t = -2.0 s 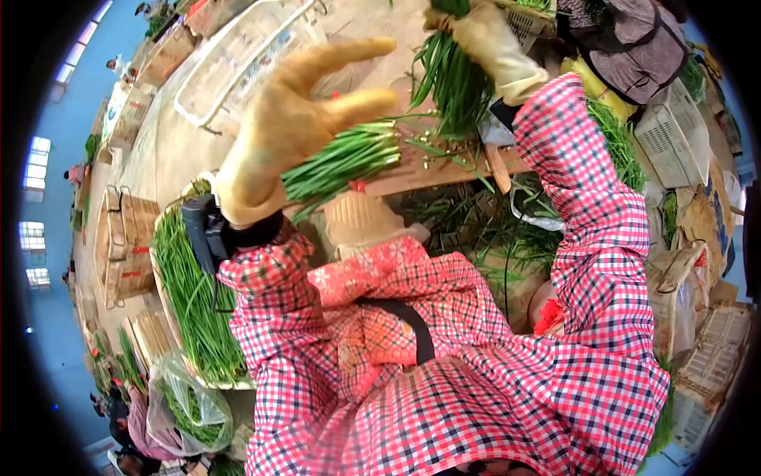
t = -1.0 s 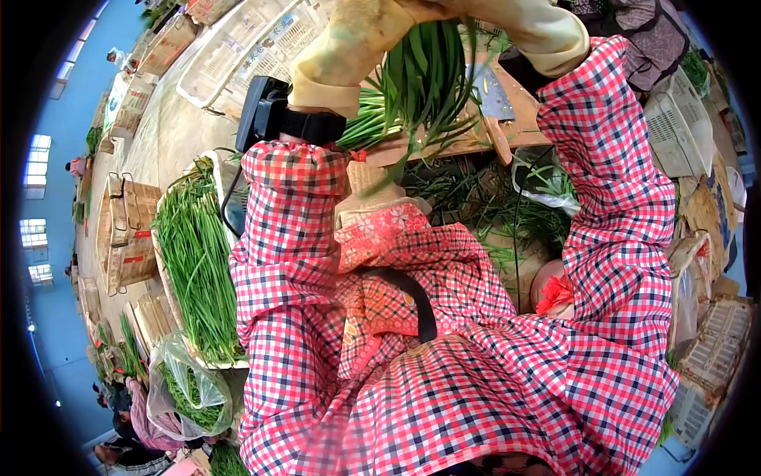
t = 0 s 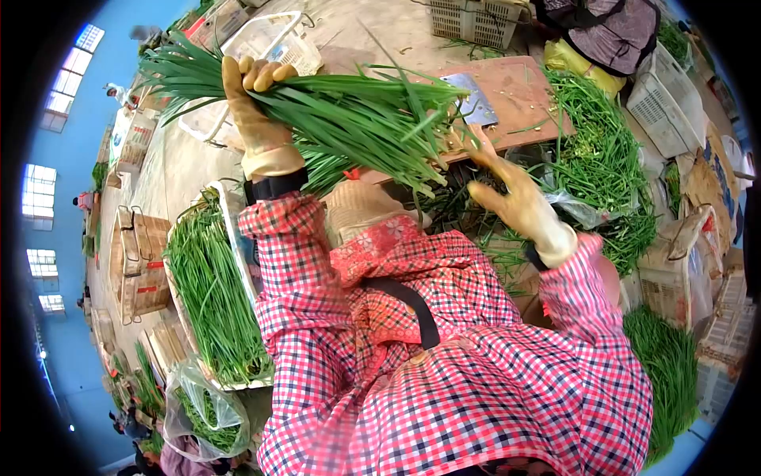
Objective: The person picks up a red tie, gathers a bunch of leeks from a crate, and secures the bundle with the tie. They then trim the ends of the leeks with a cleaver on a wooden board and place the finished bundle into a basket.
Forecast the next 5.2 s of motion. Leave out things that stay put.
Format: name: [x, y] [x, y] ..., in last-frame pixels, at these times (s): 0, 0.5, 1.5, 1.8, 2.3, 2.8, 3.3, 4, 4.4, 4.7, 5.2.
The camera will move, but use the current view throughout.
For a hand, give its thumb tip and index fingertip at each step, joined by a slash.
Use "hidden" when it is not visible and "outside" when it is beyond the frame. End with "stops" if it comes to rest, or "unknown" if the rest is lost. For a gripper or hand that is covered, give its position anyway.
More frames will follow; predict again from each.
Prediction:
bunch of green leeks: [327, 109] [338, 130] [363, 147] [370, 153] [352, 170] [342, 192] [330, 198] [342, 190] [355, 189] [342, 188] [336, 192]
left hand: [221, 66]/[240, 77] [238, 96]/[258, 108] [272, 107]/[287, 122] [286, 112]/[300, 130] [256, 133]/[270, 148] [232, 150]/[251, 165] [224, 164]/[243, 175] [255, 156]/[267, 166] [275, 145]/[287, 152] [264, 148]/[276, 158] [260, 155]/[273, 163]
right hand: [472, 193]/[477, 155] [440, 152]/[443, 154] [495, 173]/[485, 164] [502, 196]/[494, 188] [465, 175]/[468, 147] [481, 238]/[474, 239] [431, 169]/[424, 166] [436, 204]/[424, 193] [460, 221]/[450, 217] [507, 234]/[509, 232] [409, 186]/[420, 172]

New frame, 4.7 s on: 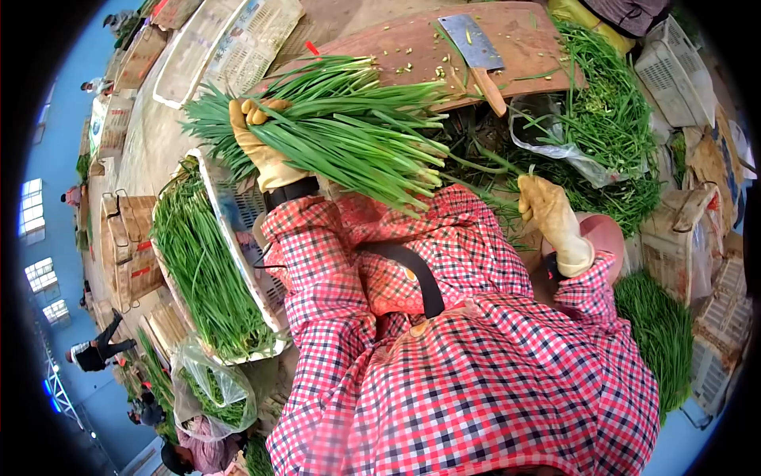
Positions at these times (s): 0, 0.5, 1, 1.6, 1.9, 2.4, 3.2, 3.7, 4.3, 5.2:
bunch of green leeks: [327, 140] [320, 146] [321, 148] [319, 153] [310, 161] [317, 159] [330, 162] [323, 175] [317, 172] [314, 173]
left hand: [232, 106]/[247, 115] [227, 114]/[243, 121] [237, 116]/[250, 121] [220, 135]/[232, 140] [213, 147]/[226, 149] [222, 144]/[231, 145] [243, 127]/[251, 136] [237, 126]/[248, 137] [224, 152]/[231, 143] [232, 148]/[239, 156]
right hand: [518, 190]/[519, 188] [406, 135]/[419, 118] [403, 120]/[402, 113] [490, 157]/[489, 152] [500, 175]/[502, 168] [401, 160]/[401, 148] [420, 144]/[410, 136] [414, 167]/[410, 163] [443, 178]/[445, 129] [402, 192]/[378, 169]

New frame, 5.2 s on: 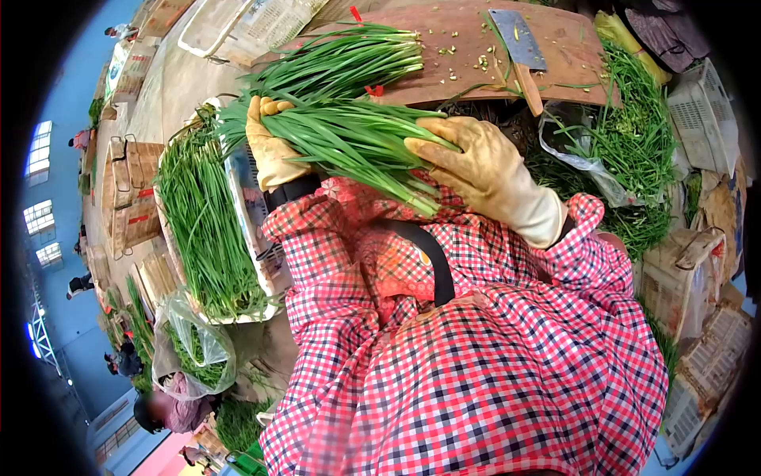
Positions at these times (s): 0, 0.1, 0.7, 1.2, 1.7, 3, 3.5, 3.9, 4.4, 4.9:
bunch of green leeks: [339, 137] [341, 143] [349, 137] [346, 132] [358, 131] [362, 124] [367, 112] [362, 104] [358, 102] [364, 97]
left hand: [256, 98]/[262, 108] [260, 103]/[266, 113] [269, 105]/[277, 109] [271, 95]/[278, 104] [276, 103]/[285, 108] [277, 114]/[287, 114] [292, 108]/[291, 105] [283, 111]/[295, 104] [278, 107]/[288, 104] [278, 101]/[287, 94]
right hand: [436, 172]/[417, 143] [443, 178]/[432, 156] [438, 143]/[450, 136] [421, 126]/[429, 93] [533, 140]/[529, 123] [470, 167]/[474, 160] [470, 161]/[477, 137] [528, 176]/[522, 168] [443, 140]/[428, 119] [447, 122]/[433, 119]

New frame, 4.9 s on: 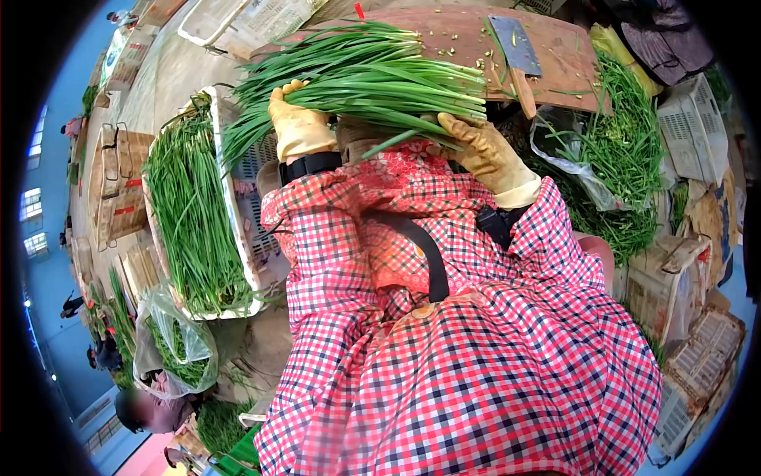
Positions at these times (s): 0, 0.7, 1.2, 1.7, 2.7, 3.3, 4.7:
bunch of green leeks: [363, 93] [344, 80] [369, 112] [340, 118] [326, 129] [307, 134] [296, 128]
left hand: [277, 91]/[286, 84] [263, 89]/[274, 82] [271, 74]/[279, 83] [223, 83]/[235, 99] [203, 107]/[218, 117] [191, 118]/[207, 129] [190, 102]/[209, 121]
right hand: [448, 117]/[433, 114] [518, 139]/[491, 134] [450, 197]/[444, 179] [501, 134]/[487, 116] [490, 135]/[461, 135] [438, 137]/[440, 133] [395, 173]/[396, 155]

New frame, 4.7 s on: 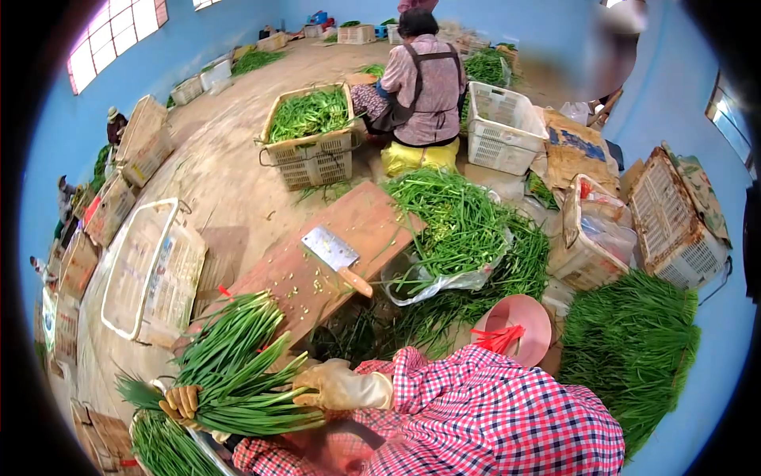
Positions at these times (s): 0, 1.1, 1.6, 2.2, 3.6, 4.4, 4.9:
bunch of green leeks: [232, 402] [233, 392] [229, 397] [234, 430] [221, 475] [175, 310] [229, 325]
left hand: [158, 401]/[177, 412] [155, 400]/[168, 405] [156, 409]/[172, 412] [170, 459]/[187, 456] outside [147, 474]/[136, 466] [186, 387]/[190, 373]
right hand: [301, 402]/[296, 391] [310, 400]/[311, 393] [391, 334]/[381, 329] [276, 374]/[259, 380] [262, 442]/[223, 431] [211, 260]/[198, 254] [267, 291]/[261, 287]

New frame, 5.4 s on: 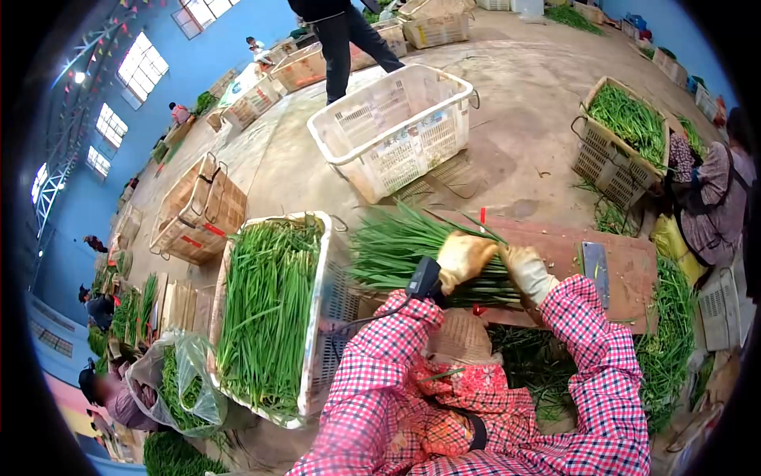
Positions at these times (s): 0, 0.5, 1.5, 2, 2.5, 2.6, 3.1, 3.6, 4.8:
bunch of green leeks: [422, 250] [450, 257] [436, 254] [420, 257] [424, 255] [429, 256] [428, 256] [424, 257] [416, 263]
pile of trimmed green leeks: [422, 271] [446, 279] [432, 268] [418, 268] [421, 267] [426, 267] [426, 269] [419, 269] [414, 274]
left hand: [492, 250]/[490, 247] [400, 220]/[392, 215] [469, 274]/[489, 241] [438, 277]/[438, 239] [455, 271]/[456, 234] [465, 284]/[474, 242] [471, 272]/[481, 250] [463, 280]/[482, 239] [475, 295]/[475, 254]
right hand: [510, 256]/[508, 246] [509, 256]/[504, 252] [514, 255]/[513, 250] [503, 243]/[494, 247] [541, 255]/[541, 251] [548, 249]/[548, 244] [494, 236]/[504, 240] [492, 242]/[501, 251] [516, 286]/[504, 246]

